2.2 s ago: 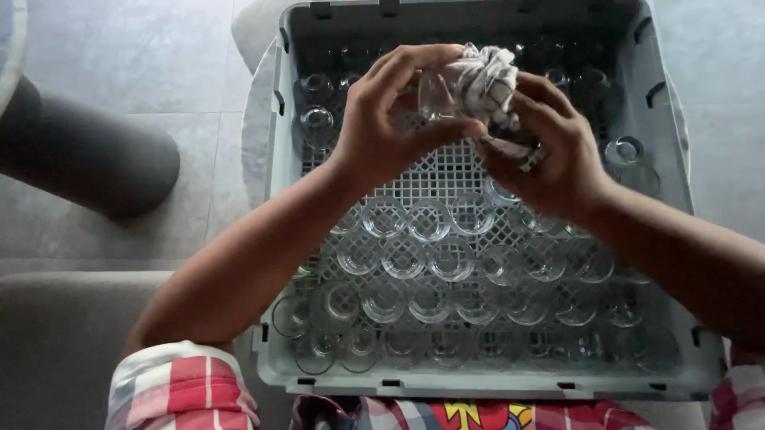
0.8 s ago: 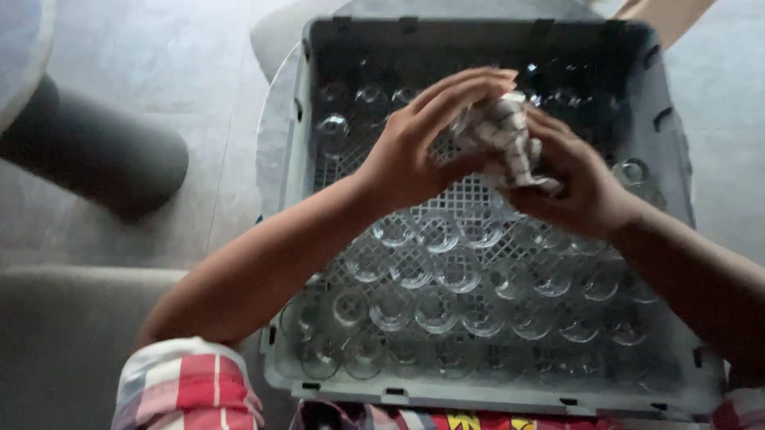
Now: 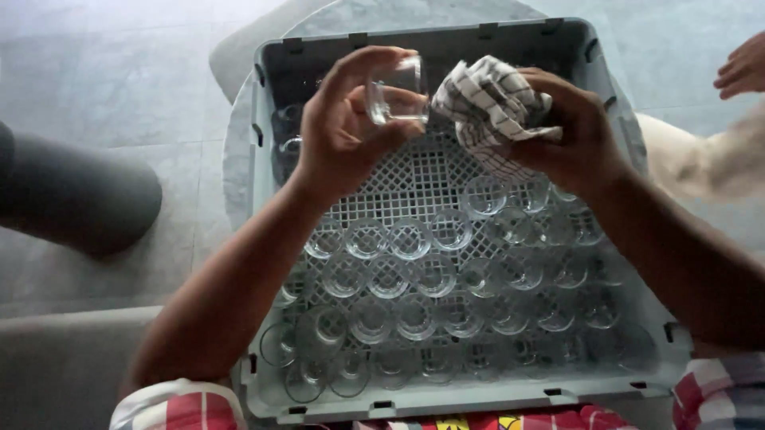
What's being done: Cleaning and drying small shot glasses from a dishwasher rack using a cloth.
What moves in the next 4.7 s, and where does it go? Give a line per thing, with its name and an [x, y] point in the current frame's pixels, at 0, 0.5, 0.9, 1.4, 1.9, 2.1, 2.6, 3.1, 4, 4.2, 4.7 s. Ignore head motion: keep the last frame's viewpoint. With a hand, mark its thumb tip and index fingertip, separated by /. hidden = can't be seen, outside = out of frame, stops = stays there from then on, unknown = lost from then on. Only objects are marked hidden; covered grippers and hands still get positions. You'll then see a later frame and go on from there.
small clear shot glass: [397, 91] [406, 104] [421, 124] [428, 140] [434, 162] [421, 115] [428, 131] [443, 171] [444, 176] [446, 170] [394, 97]
white checkered cloth: [495, 110] [480, 120] [467, 133] [451, 146] [488, 174] [500, 157] [461, 147] [507, 173] [470, 177] [495, 172] [473, 123]
left hand: [414, 128]/[394, 60] [426, 145]/[406, 72] [441, 158]/[428, 91] [447, 175]/[440, 106] [451, 178]/[456, 166] [430, 156]/[429, 96] [448, 169]/[434, 102] [475, 202]/[475, 200] [443, 186]/[460, 174] [455, 177]/[467, 173] [370, 80]/[406, 81]
right hand: [495, 147]/[496, 90] [481, 159]/[491, 98] [470, 171]/[468, 115] [450, 190]/[437, 143] [499, 192]/[473, 183] [554, 165]/[478, 137] [460, 180]/[458, 138] [525, 181]/[482, 178] [477, 200]/[456, 180] [517, 184]/[475, 159] [470, 164]/[489, 109]

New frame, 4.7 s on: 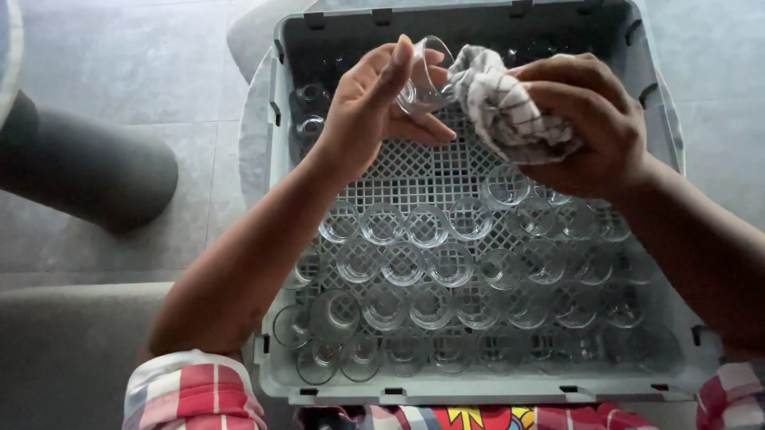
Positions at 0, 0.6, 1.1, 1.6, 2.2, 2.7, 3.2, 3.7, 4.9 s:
small clear shot glass: [424, 76] [446, 103] [451, 143] [440, 99] [449, 131] [437, 139] [441, 115] [438, 102] hidden
white checkered cloth: [508, 107] [506, 105] [490, 155] [501, 125] [505, 133] [536, 65] [507, 70] [533, 58] [536, 102]
left hand: [402, 56]/[437, 60] [448, 101]/[456, 78] [464, 187]/[482, 115] [459, 134]/[455, 69] [472, 174]/[480, 108] [463, 166]/[487, 122] [464, 150]/[472, 59] [440, 140]/[460, 48] [492, 110]/[508, 80]
right hand: [500, 152]/[527, 92] [491, 136]/[510, 100] [514, 177]/[480, 149] [501, 150]/[492, 117] [516, 155]/[494, 104] [527, 95]/[562, 38] [500, 123]/[531, 46] [589, 37]/[592, 35] [534, 113]/[532, 26]

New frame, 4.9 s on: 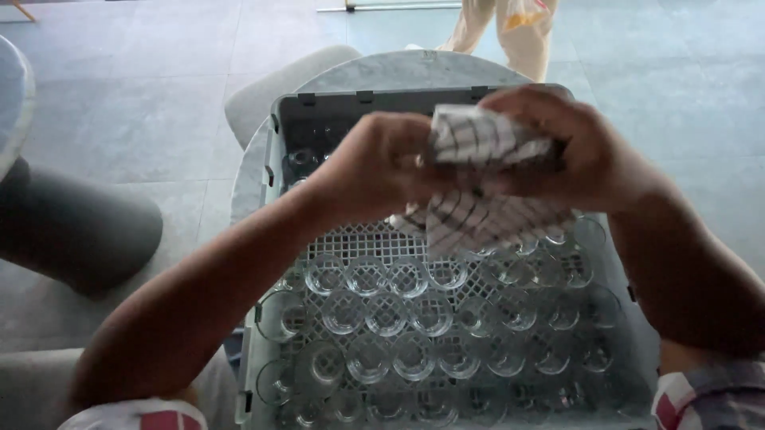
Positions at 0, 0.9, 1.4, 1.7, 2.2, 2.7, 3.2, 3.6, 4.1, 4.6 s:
small clear shot glass: hidden [413, 189] [404, 160] hidden hidden hidden hidden hidden [419, 160] [418, 161]
white checkered cloth: [490, 173] [486, 140] [459, 111] [488, 148] [499, 173] [484, 168] [492, 141] [488, 160] [492, 136] [493, 163]
left hand: [455, 179]/[467, 156] [439, 150]/[446, 135] [421, 124]/[418, 98] [453, 159]/[457, 150] [450, 171]/[467, 173] [451, 151]/[492, 149] [441, 162]/[453, 143] [450, 168]/[460, 148] [452, 167]/[454, 113] [442, 172]/[457, 154]
right hand: [490, 182]/[481, 118] [522, 97]/[509, 96] [506, 127]/[488, 101] [529, 117]/[535, 121] [553, 142]/[556, 123] [485, 167]/[479, 137] [495, 143]/[499, 117] [480, 170]/[488, 140] [491, 140]/[498, 104] [488, 174]/[498, 148]

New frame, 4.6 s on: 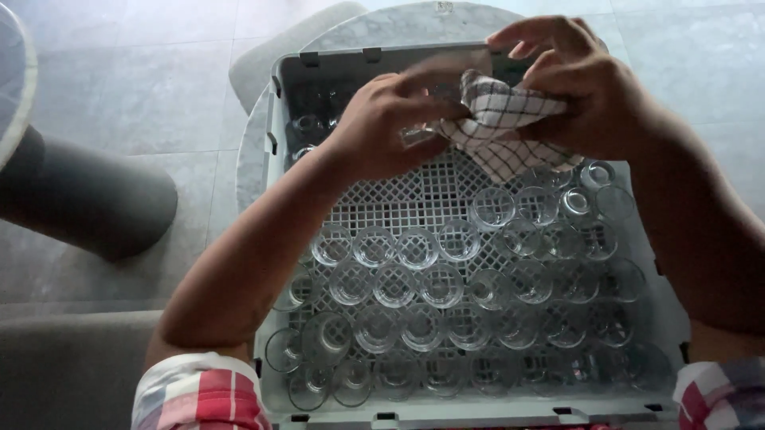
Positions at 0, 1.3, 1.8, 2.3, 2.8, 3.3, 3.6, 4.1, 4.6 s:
small clear shot glass: [424, 123] hidden [406, 83] [419, 78] [434, 96] [428, 89] [444, 95] [462, 125] [444, 108]
white checkered cloth: [508, 123] [492, 106] [527, 66] [503, 84] [486, 87] [499, 78] [491, 97] [515, 148] [516, 102]
left hand: [451, 135]/[468, 114] [484, 130]/[471, 129] [411, 63]/[418, 43] [415, 76]/[416, 38] [431, 86]/[439, 56] [439, 91]/[436, 60] [457, 110]/[452, 68] [483, 129]/[496, 142] [469, 143]/[450, 79]
right hand: [502, 136]/[515, 107] [502, 110]/[484, 93] [503, 76]/[534, 33] [494, 103]/[482, 61] [473, 112]/[493, 61] [480, 104]/[511, 48] [468, 113]/[493, 72] [495, 111]/[484, 122] [488, 136]/[496, 79]

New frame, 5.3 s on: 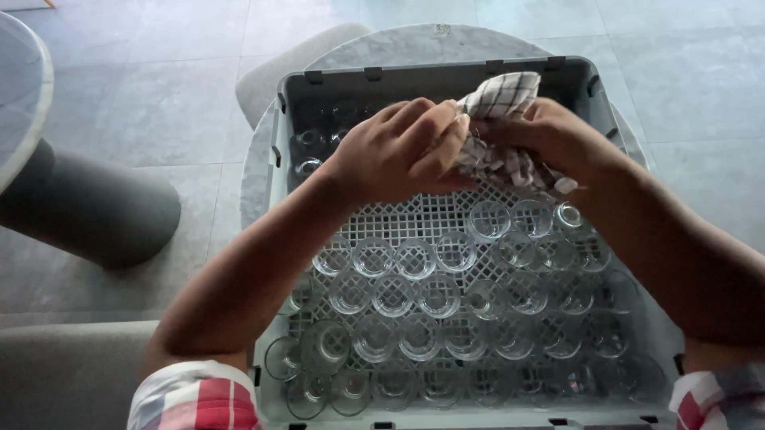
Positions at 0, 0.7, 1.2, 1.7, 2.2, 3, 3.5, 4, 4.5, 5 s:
small clear shot glass: [457, 141] [445, 114] [440, 117] [470, 108] [450, 165] [441, 123] [443, 125] [439, 125] [440, 112] [423, 99]
white checkered cloth: [504, 129] [500, 121] [487, 136] [520, 131] [507, 135] [507, 128] [513, 108] [506, 94] [504, 98] [481, 89]
left hand: [482, 184]/[464, 131] [433, 111]/[440, 102] [435, 76]/[434, 107] [459, 84]/[459, 90] [479, 207]/[458, 181] [458, 115]/[455, 88] [468, 145]/[461, 102] [475, 155]/[460, 87] [464, 142]/[445, 113] [434, 111]/[418, 69]
right hand: [482, 130]/[473, 130] [471, 137]/[485, 85] [462, 142]/[470, 111] [481, 149]/[515, 81] [484, 161]/[475, 140] [505, 142]/[505, 102] [512, 129]/[523, 73] [497, 120]/[500, 94] [495, 124]/[486, 95] [466, 144]/[475, 105]

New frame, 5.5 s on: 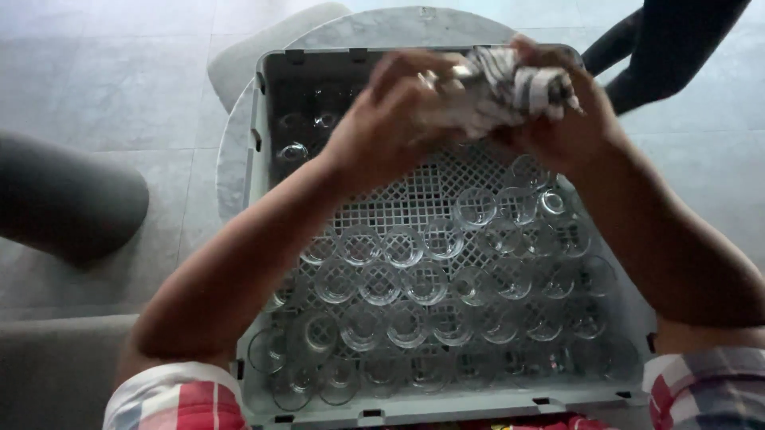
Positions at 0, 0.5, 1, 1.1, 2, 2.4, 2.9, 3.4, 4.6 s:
small clear shot glass: [440, 98] [427, 86] [422, 83] [407, 72] [417, 80] [441, 110] [438, 99] [408, 79] [428, 92]
white checkered cloth: [504, 88] [478, 74] [473, 89] [469, 69] [478, 72] [488, 106] [507, 96] [475, 84] [492, 103]
left hand: [465, 133]/[441, 98] [450, 113]/[424, 60] [449, 110]/[428, 61] [432, 90]/[400, 42] [445, 106]/[419, 49] [467, 143]/[442, 112] [467, 136]/[429, 93] [438, 104]/[406, 42] [460, 125]/[430, 70]
right hand: [528, 55]/[505, 77] [473, 106]/[507, 49] [508, 62]/[459, 62] [522, 97]/outside [472, 119]/[492, 46] [523, 47]/[464, 68] [485, 104]/[510, 71] [522, 118]/[552, 18] [466, 119]/[498, 75]

